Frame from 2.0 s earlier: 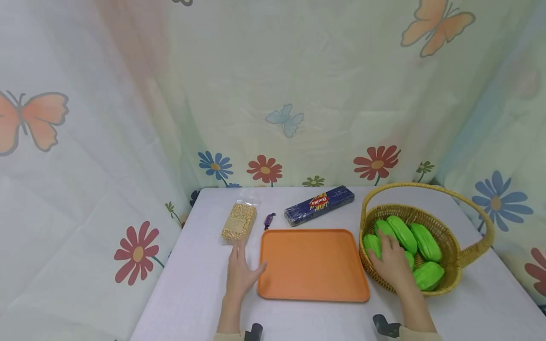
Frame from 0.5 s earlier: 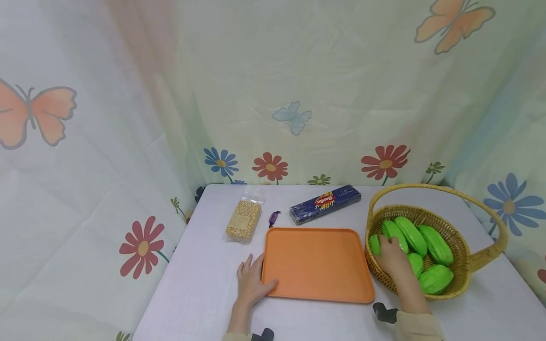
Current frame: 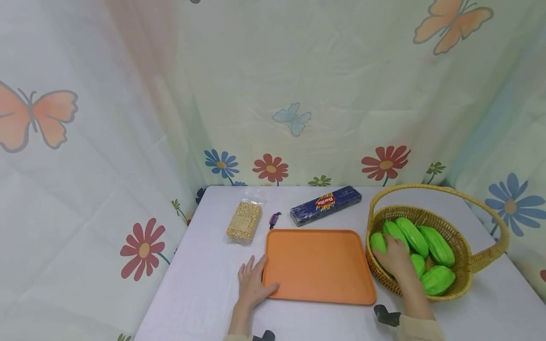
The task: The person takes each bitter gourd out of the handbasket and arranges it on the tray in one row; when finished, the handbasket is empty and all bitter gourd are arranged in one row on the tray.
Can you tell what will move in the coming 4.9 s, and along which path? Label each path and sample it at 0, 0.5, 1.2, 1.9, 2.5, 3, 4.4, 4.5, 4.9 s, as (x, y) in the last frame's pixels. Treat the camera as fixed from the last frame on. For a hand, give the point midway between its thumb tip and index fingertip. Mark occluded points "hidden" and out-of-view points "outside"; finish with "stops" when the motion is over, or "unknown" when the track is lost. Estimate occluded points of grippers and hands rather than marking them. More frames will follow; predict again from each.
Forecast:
green bitter gourd: (380, 247) (382, 244) (354, 247) (309, 260) (286, 262) (276, 261) stops
right hand: (392, 242) (396, 229) (371, 230) (326, 247) (300, 249) (291, 249) (301, 242) (304, 239) (321, 229)

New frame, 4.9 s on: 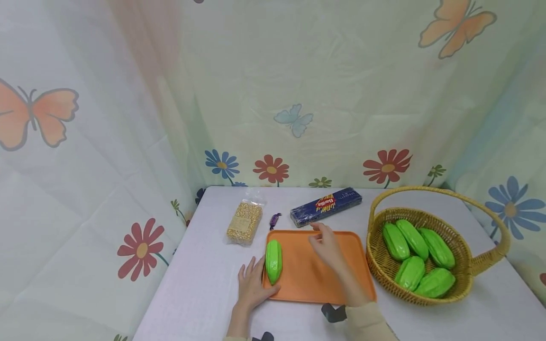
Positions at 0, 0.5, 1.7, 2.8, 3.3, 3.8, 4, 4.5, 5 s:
green bitter gourd: (413, 239) (413, 239) (411, 235) (401, 236) (400, 236) (403, 231) (404, 227) (396, 228) (374, 230)
right hand: (322, 231) (357, 220) (414, 234) (415, 236) (416, 235) (419, 231) (420, 228) (415, 226) (391, 228)

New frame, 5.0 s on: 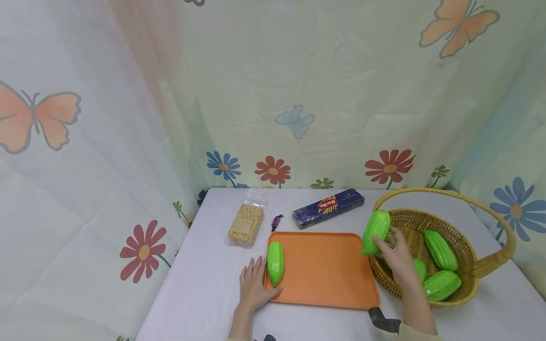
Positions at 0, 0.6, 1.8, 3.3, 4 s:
green bitter gourd: (376, 232) (340, 246) (295, 263) stops
right hand: (394, 230) (355, 243) (310, 255) (334, 237) (381, 222)

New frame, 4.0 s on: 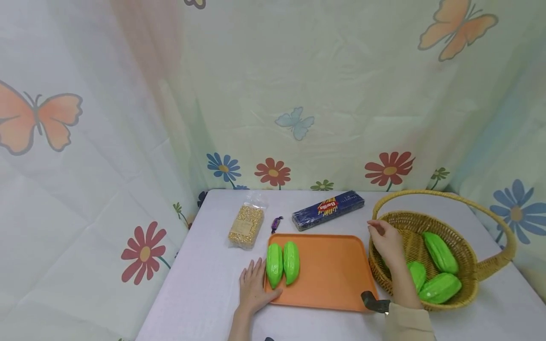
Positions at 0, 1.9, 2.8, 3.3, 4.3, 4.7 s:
green bitter gourd: hidden (384, 244) (377, 237) (360, 239) (312, 260) (309, 264)
right hand: (381, 224) (403, 233) (398, 227) (380, 231) (327, 250) (322, 253)

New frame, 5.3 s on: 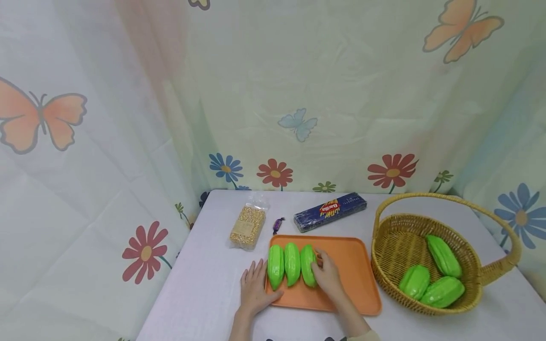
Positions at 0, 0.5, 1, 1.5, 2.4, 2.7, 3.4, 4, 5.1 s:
green bitter gourd: (415, 282) (415, 282) (415, 282) (415, 282) (405, 272) (402, 269) (398, 264) (395, 255) (333, 263)
right hand: (326, 256) (334, 251) (367, 237) (408, 245) (416, 263) (412, 263) (412, 254) (412, 244) (345, 251)

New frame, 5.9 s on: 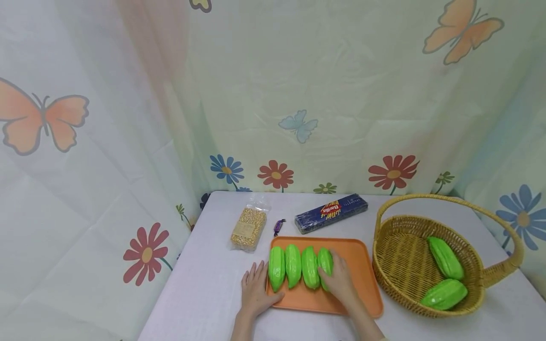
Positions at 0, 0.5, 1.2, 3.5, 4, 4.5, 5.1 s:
green bitter gourd: (444, 295) (444, 295) (444, 295) (443, 293) (434, 290) (418, 284) (418, 271)
right hand: (337, 258) (336, 260) (338, 259) (448, 272) (441, 273) (434, 266) (438, 255)

